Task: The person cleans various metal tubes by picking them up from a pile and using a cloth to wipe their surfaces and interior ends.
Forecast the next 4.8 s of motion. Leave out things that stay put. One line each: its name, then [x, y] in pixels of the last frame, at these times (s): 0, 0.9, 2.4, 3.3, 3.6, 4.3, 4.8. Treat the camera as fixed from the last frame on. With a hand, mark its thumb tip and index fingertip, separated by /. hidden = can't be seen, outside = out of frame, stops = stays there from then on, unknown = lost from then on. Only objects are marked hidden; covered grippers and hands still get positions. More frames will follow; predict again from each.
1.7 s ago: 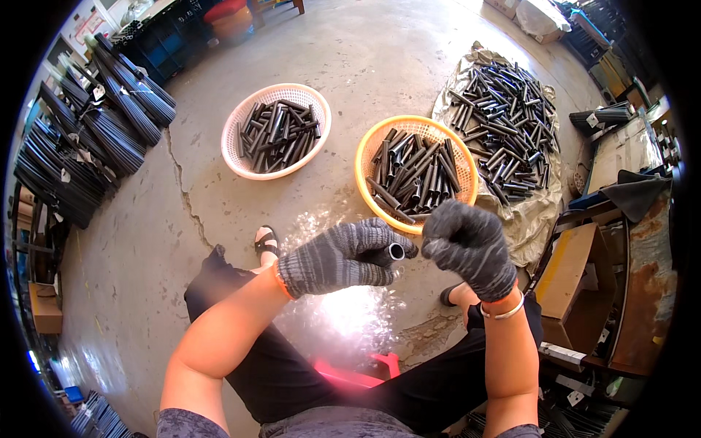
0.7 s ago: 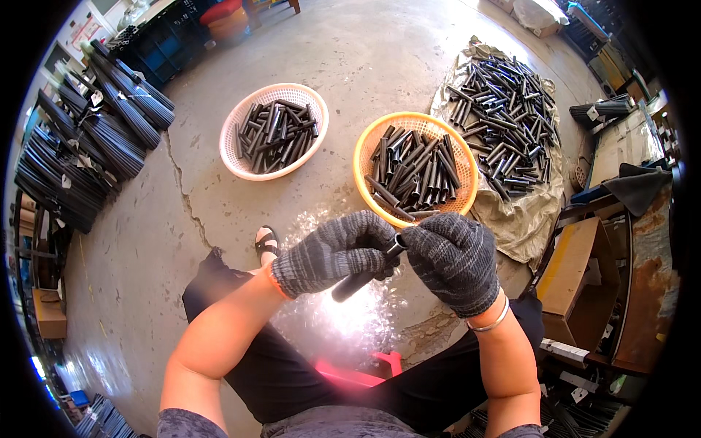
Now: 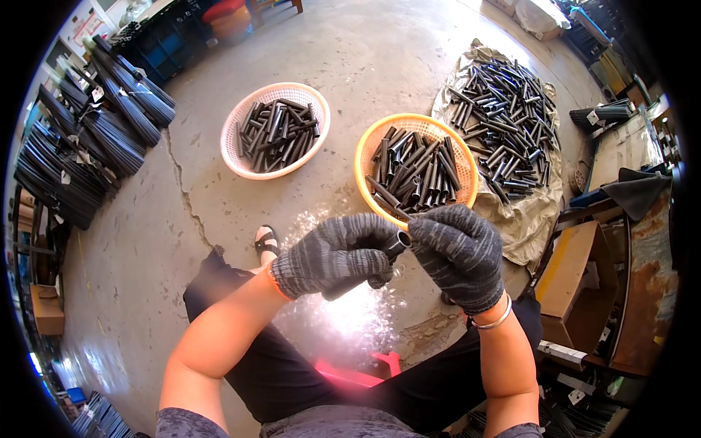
black metal tube: [368, 266] [360, 244] [365, 222] [349, 221] [357, 227] [340, 218] [343, 219]
left hand: [389, 262]/[399, 242] [378, 233]/[391, 216] [389, 237]/[393, 225] [378, 243]/[382, 230] [384, 248]/[389, 236] [371, 242]/[375, 215] [371, 233]/[375, 215]
right hand: [420, 241]/[420, 228] [418, 238]/[430, 226] [407, 233]/[417, 209] [416, 239]/[415, 221] [394, 256]/[394, 245] [416, 238]/[411, 242] [399, 270]/[401, 262]

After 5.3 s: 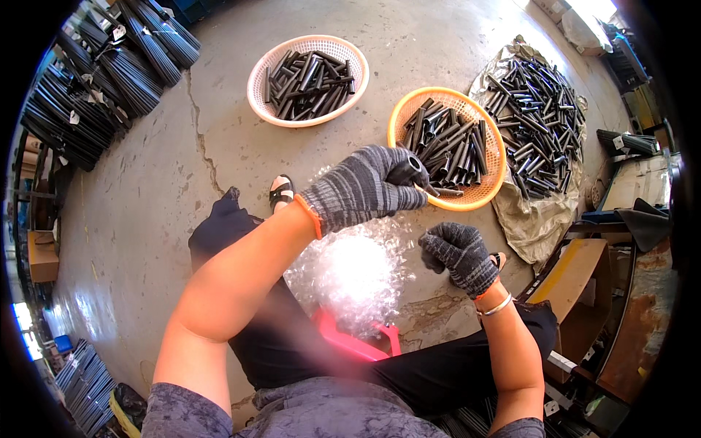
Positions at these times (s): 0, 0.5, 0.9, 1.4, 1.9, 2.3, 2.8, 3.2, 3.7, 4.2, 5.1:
black metal tube: [399, 176] [417, 210] [405, 221] [405, 209] [412, 211] [399, 219] [367, 229] [358, 233] [386, 213] [398, 199] [410, 192]
small thin blade: hidden hidden hidden hidden hidden hidden hidden hidden [517, 208] [441, 182] [441, 182]
left hand: [422, 204]/[427, 187] [422, 239]/[433, 216] [416, 250]/[424, 231] [413, 240]/[417, 227] [424, 245]/[432, 230] [400, 245]/[411, 233] [400, 244]/[425, 195] [409, 225]/[410, 202] [412, 211]/[424, 189] [412, 209]/[422, 185] [437, 211]/[440, 180]
right hand: [426, 244]/[421, 243] [433, 241]/[418, 225] [438, 247]/[433, 212] [463, 212]/[453, 196] [440, 228]/[433, 204] [455, 211]/[452, 193] [585, 289]/[597, 281] [597, 368]/[598, 369] [529, 226]/[531, 213] [449, 201]/[449, 189] [446, 195]/[451, 187]

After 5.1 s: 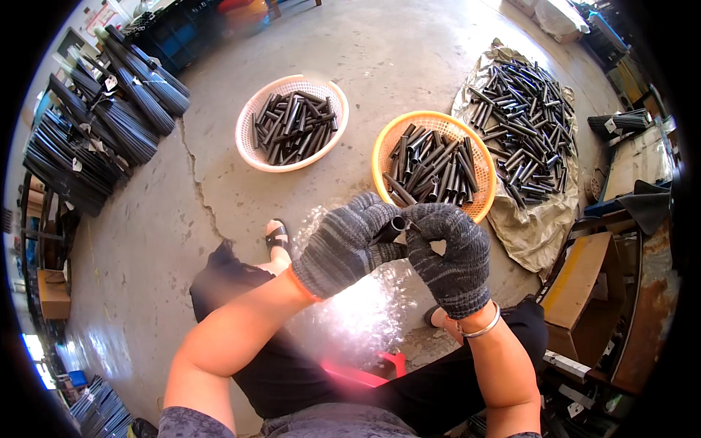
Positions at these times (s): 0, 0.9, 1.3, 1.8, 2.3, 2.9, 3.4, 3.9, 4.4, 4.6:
black metal tube: [378, 235] [378, 235] [382, 244] [363, 235] [320, 211] [362, 245] [349, 280] [339, 271] [333, 267] [329, 268]
small thin blade: [406, 222] [407, 219] [423, 211] [465, 206] hidden hidden [407, 250] [424, 256] [625, 325] hidden
left hand: [406, 250]/[406, 219] [404, 249]/[410, 216] [394, 267]/[408, 240] [373, 268]/[384, 242] [339, 230]/[348, 203] [377, 261]/[386, 236] [380, 284]/[410, 245] [377, 263]/[390, 237] [370, 237]/[372, 217] [370, 247]/[373, 227]
right hand: [414, 233]/[416, 226] [417, 226]/[419, 219] [433, 218]/[440, 213] [475, 209]/[483, 204] [511, 228]/[515, 225] [392, 256]/[399, 248] [406, 265]/[413, 261] [431, 260]/[439, 254] [623, 326]/[626, 325] [626, 360]/[626, 357]

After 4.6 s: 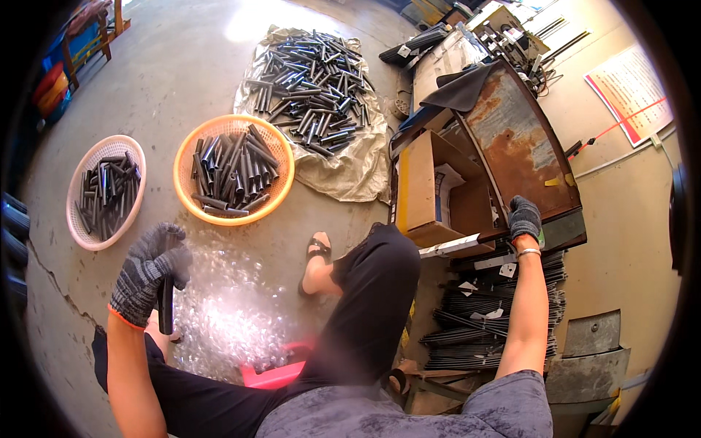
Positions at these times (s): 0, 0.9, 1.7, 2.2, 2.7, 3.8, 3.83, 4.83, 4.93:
black metal tube: [165, 289] [190, 298] [168, 292] [170, 290] [178, 293] [182, 281] [190, 281] [177, 265] [180, 270]
left hand: [182, 253]/[179, 238] [213, 268]/[222, 252] [187, 261]/[189, 259] [195, 273]/[197, 272] [198, 285]/[203, 277] [205, 279]/[210, 270] [208, 276]/[213, 268] [196, 263]/[202, 238] [197, 267]/[203, 240]
right hand: [515, 207]/[513, 204] [292, 249]/[280, 203] [210, 227]/[205, 211] [257, 257]/[257, 243] [252, 264]/[253, 256] [228, 267]/[221, 260] [236, 262]/[231, 260] [245, 250]/[242, 242] [218, 249]/[216, 221]

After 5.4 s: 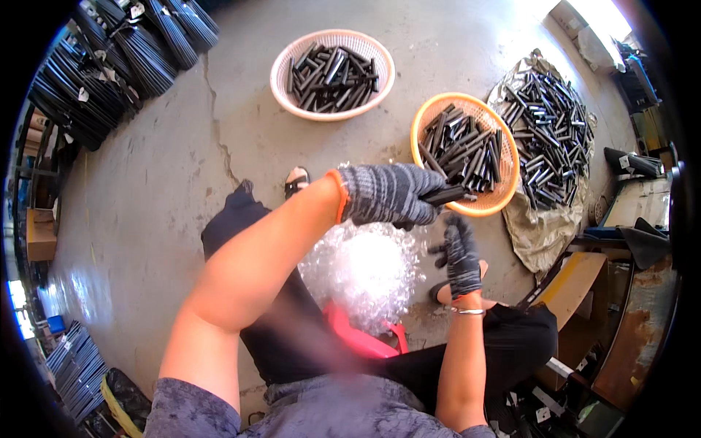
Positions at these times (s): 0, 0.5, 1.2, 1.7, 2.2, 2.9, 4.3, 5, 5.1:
black metal tube: [410, 205] [408, 204] [416, 216] [408, 207] [405, 217] [424, 222] [419, 215] stops
left hand: [431, 220]/[440, 210] [427, 225]/[438, 210] [430, 232]/[449, 207] [434, 223]/[439, 211] [433, 232]/[434, 225] [433, 235]/[434, 227] [430, 233]/[435, 222] [421, 229]/[422, 222] [426, 230]/[429, 222]
right hand: [445, 235]/[452, 220] [449, 236]/[455, 224] [443, 225]/[449, 198] [451, 221]/[454, 199] [424, 245]/[435, 208] [435, 242]/[435, 240] [425, 240]/[424, 237] [422, 250]/[433, 236] [419, 242]/[435, 209]

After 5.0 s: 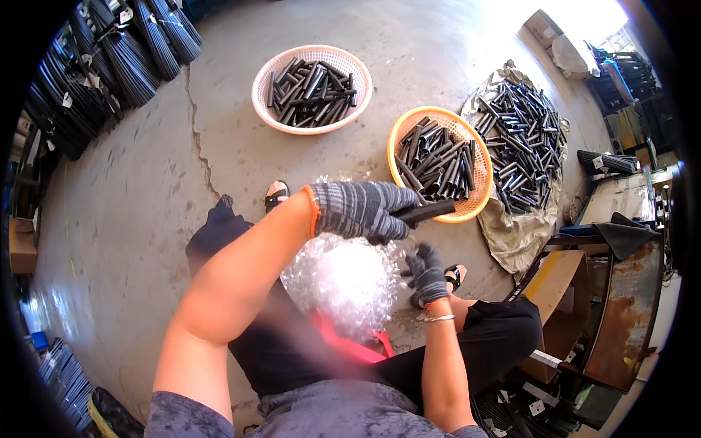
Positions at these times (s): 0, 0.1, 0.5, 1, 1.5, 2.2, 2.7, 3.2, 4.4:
black metal tube: [403, 217] [402, 216] [413, 206] [407, 202] [415, 205] [418, 199] [423, 200] [411, 178] [370, 109]
left hand: [405, 233]/[404, 227] [410, 234]/[411, 227] [415, 224]/[416, 217] [415, 224]/[418, 216] [405, 225]/[413, 210] [408, 221]/[415, 211] [409, 223]/[416, 209] [421, 202]/[429, 191] [385, 123]/[384, 116]
right hand: [402, 257]/[412, 243] [400, 248]/[414, 216] [408, 252]/[417, 239] [404, 251]/[414, 237] [393, 269]/[406, 249] [429, 240]/[437, 231] [425, 247]/[426, 247] [422, 210]/[417, 206] [408, 212]/[427, 190]

